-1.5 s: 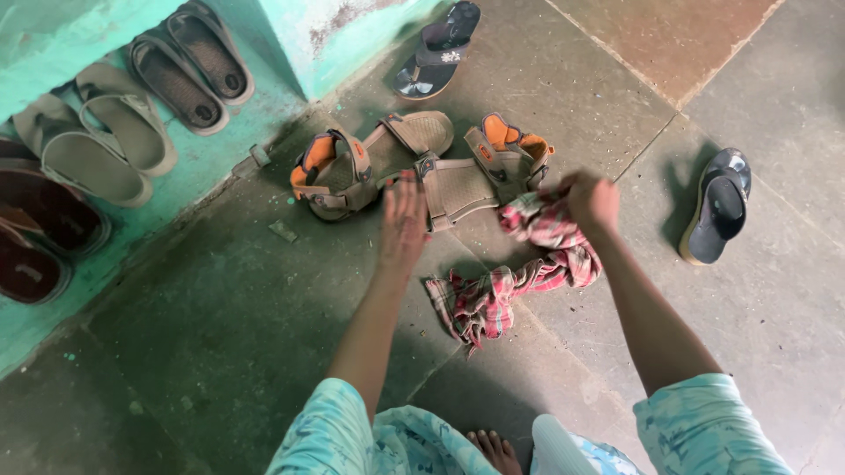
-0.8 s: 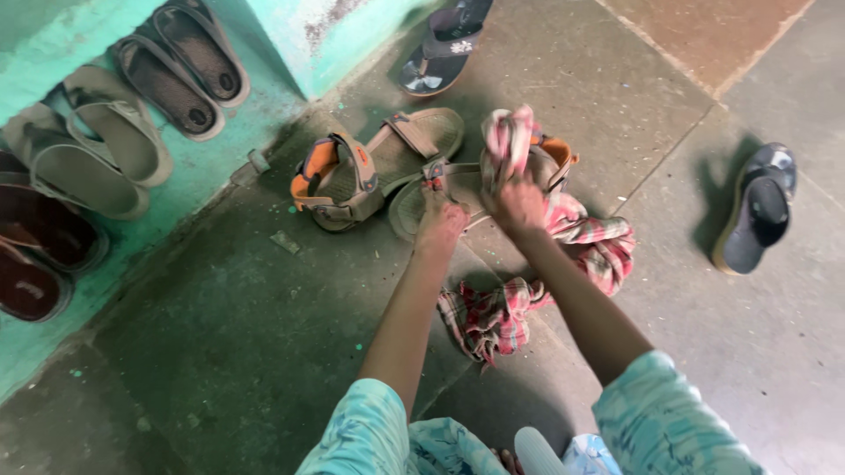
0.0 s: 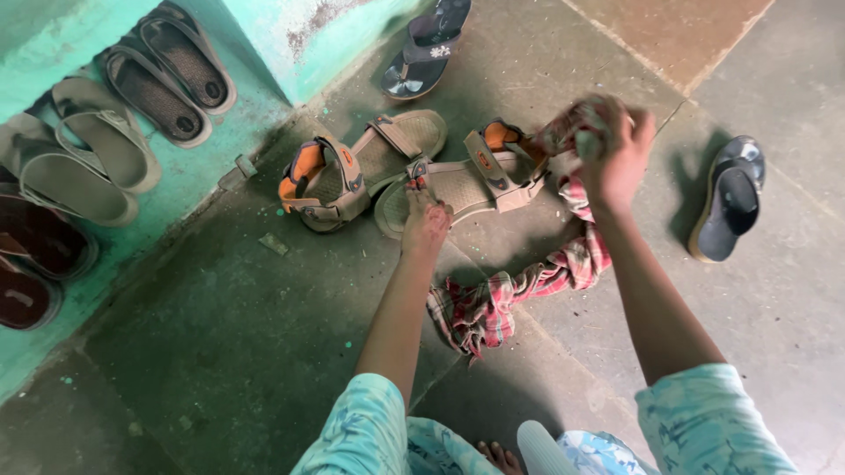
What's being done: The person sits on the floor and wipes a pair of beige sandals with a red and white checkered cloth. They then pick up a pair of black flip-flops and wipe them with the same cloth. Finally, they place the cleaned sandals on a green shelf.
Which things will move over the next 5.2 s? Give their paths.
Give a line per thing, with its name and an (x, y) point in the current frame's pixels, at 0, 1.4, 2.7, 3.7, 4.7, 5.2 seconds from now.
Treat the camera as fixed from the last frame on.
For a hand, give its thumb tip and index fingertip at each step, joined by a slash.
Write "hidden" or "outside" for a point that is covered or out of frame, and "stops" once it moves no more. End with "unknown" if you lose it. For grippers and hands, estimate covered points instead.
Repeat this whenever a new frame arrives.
red and white checkered cloth: (554, 264) (529, 269) (527, 267) (530, 263) (522, 270) (532, 248)
left hand: (442, 222)/(439, 209) (434, 214)/(433, 206) (433, 213)/(435, 205) (442, 217)/(440, 207) (442, 222)/(433, 203) (487, 168)/(478, 167)
right hand: (590, 143)/(602, 111) (505, 186)/(498, 159) (514, 185)/(508, 157) (531, 174)/(520, 174) (509, 239)/(498, 204) (542, 148)/(541, 136)

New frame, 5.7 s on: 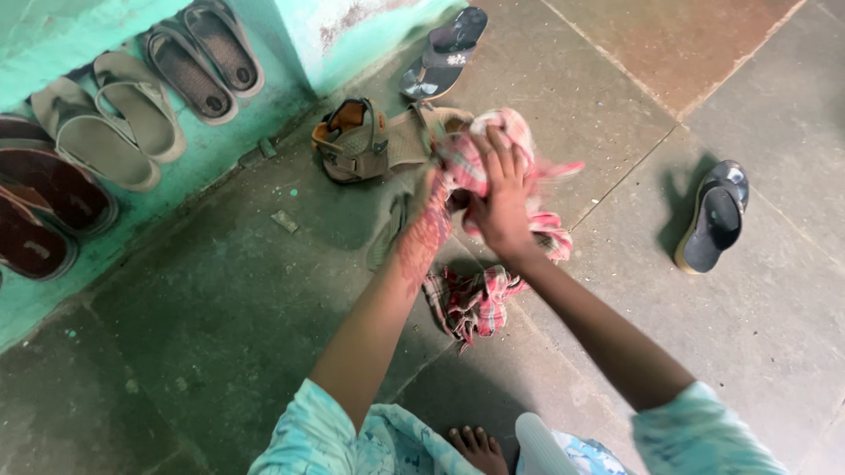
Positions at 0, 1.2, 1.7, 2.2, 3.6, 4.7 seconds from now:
beige sandal with orange lining: (429, 205) (416, 183) (402, 195) (407, 183) stops
red and white checkered cloth: (502, 231) (517, 246) (489, 232) (489, 240) (496, 269) (491, 238)
left hand: (437, 151)/(453, 150) (414, 217)/(392, 178) (416, 221)/(370, 169) (393, 199)/(368, 163) (400, 206)/(368, 166) (388, 194)/(370, 165)
right hand: (485, 179)/(499, 136) (559, 145)/(563, 144) (442, 183)/(433, 171) (416, 202)/(421, 190) (471, 172)/(478, 164) (409, 201)/(403, 164)

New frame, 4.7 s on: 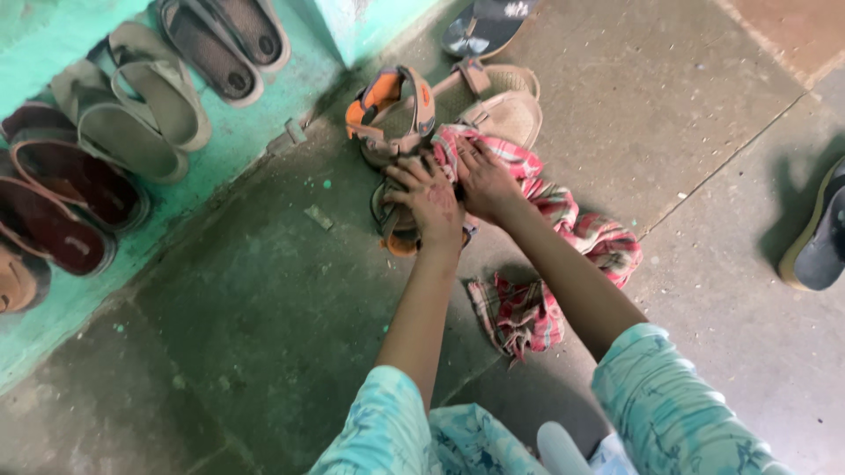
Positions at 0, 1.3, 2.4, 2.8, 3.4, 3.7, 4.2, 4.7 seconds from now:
beige sandal with orange lining: (459, 169) (455, 161) (463, 164) (462, 162) (463, 163) (463, 154) (473, 103) (496, 103)
red and white checkered cloth: (554, 237) (552, 238) (580, 236) (570, 234) (582, 242) (588, 264) (585, 295) (564, 272)
left hand: (435, 182)/(415, 149) (439, 185)/(416, 146) (465, 199)/(418, 146) (466, 199)/(417, 146) (467, 199)/(417, 146) (471, 192)/(409, 146) (436, 147)/(468, 133) (450, 138)/(479, 127)
right hand: (458, 190)/(453, 147) (463, 182)/(476, 151) (520, 140)/(494, 113) (545, 125)/(537, 80) (556, 154)/(570, 121) (600, 161)/(610, 126) (566, 189)/(548, 163) (553, 157)/(560, 149)

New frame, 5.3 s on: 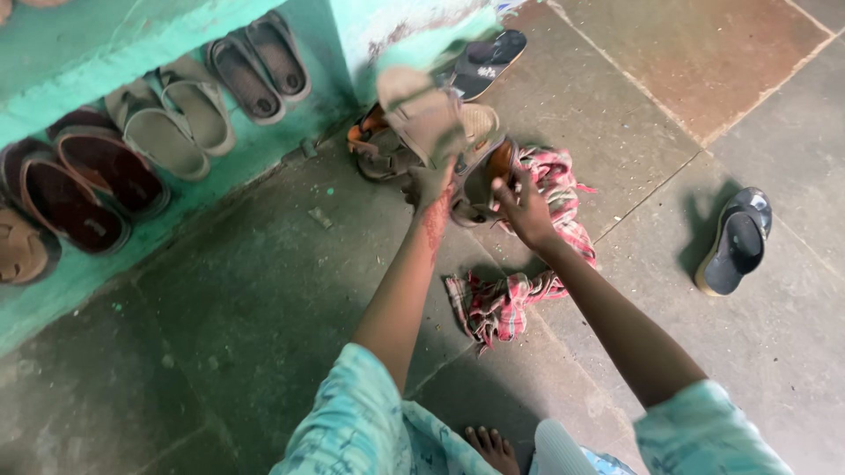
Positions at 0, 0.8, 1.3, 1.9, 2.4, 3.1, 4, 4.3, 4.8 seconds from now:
beige sandal with orange lining: (446, 139) (445, 172) (489, 147) (472, 143) (460, 182) (422, 168) (289, 104) (294, 116) (297, 101)
beige sandal with orange lining: (389, 145) (389, 145) (406, 142) (388, 125) (378, 188) (262, 146) (87, 142) (123, 146) (90, 147)
left hand: (458, 155)/(425, 172) (358, 162)/(342, 160) (376, 143)/(378, 158) (365, 152)/(381, 162) (353, 207)/(362, 197) (268, 115)/(282, 105) (133, 197)/(147, 182) (158, 201)/(165, 189) (114, 195)/(127, 181)
right hand: (500, 190)/(514, 169) (486, 221)/(478, 228) (535, 186)/(532, 187) (496, 211)/(498, 217) (508, 220)/(495, 229) (469, 204)/(467, 214) (329, 141)/(328, 151) (332, 148)/(335, 158) (348, 95)/(355, 105)

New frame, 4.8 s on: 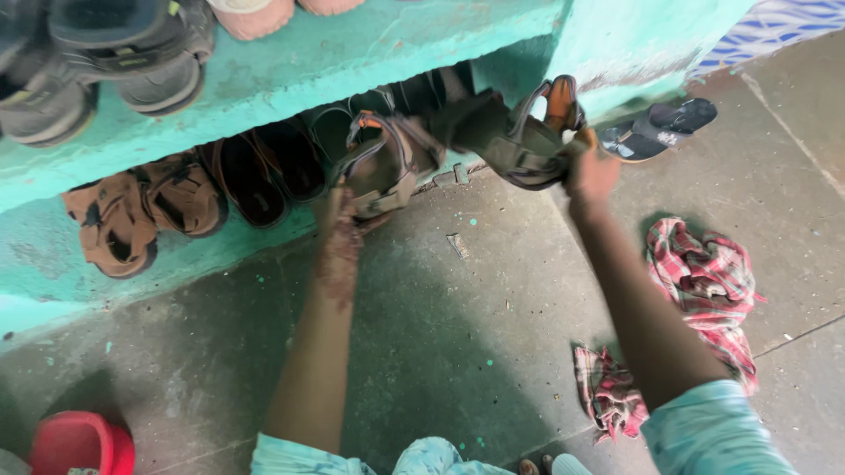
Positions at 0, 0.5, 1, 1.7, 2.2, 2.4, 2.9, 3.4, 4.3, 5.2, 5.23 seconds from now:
beige sandal with orange lining: (512, 135) (571, 174) outside outside outside outside outside outside hidden hidden hidden
beige sandal with orange lining: (385, 161) (332, 191) (275, 4) outside outside outside outside outside hidden hidden hidden
red and white checkered cloth: (697, 303) (697, 303) (697, 303) (697, 303) (697, 303) (697, 303) (697, 303) (697, 303) (697, 303) (644, 399) (647, 398)
left hand: (344, 187)/(349, 173) (221, 168)/(243, 166) (184, 106)/(213, 87) outside (390, 3)/outside (367, 9)/outside outside outside (637, 285)/(673, 239) (680, 351)/(684, 355) (684, 327)/(688, 328)
right hand: (569, 143)/(569, 153) (680, 133)/(662, 115) (673, 68)/(664, 78) outside outside outside outside (468, 11)/outside (695, 306)/(741, 266) (836, 421)/outside (838, 414)/outside

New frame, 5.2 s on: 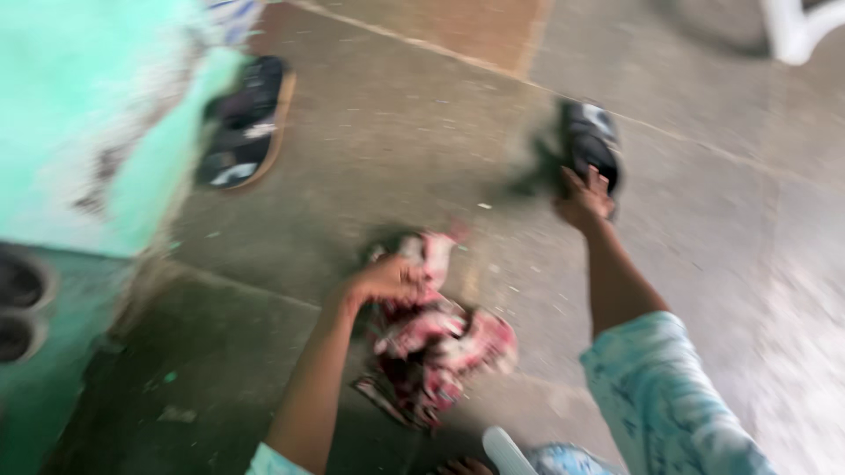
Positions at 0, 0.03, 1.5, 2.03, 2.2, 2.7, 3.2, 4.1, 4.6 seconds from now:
red and white checkered cloth: (433, 330) (432, 328) (418, 327) (418, 327) (412, 335) (374, 338) (345, 354) (248, 364) (228, 466)
black flip-flop: (591, 152) (591, 152) (303, 194) (154, 376) stops
black flip-flop: (247, 123) (247, 123) (174, 183) (117, 380) (107, 398) (125, 364) (128, 361) (129, 367) (54, 363)
left hand: (411, 281)/(418, 280) (397, 261)/(401, 258) (167, 195)/(170, 178) (136, 361)/(132, 334) (195, 381)/(172, 350) (188, 358)/(177, 355) (99, 425)/(72, 441) (100, 385)/(85, 402) (9, 392)/(16, 390)
right hand: (554, 204)/(566, 169) (551, 198)/(564, 168) (313, 214)/(310, 214) (359, 257)/(356, 230) (382, 291)/(393, 271) (303, 182)/(317, 168) (272, 342)/(227, 321) (150, 320)/(104, 307) outside

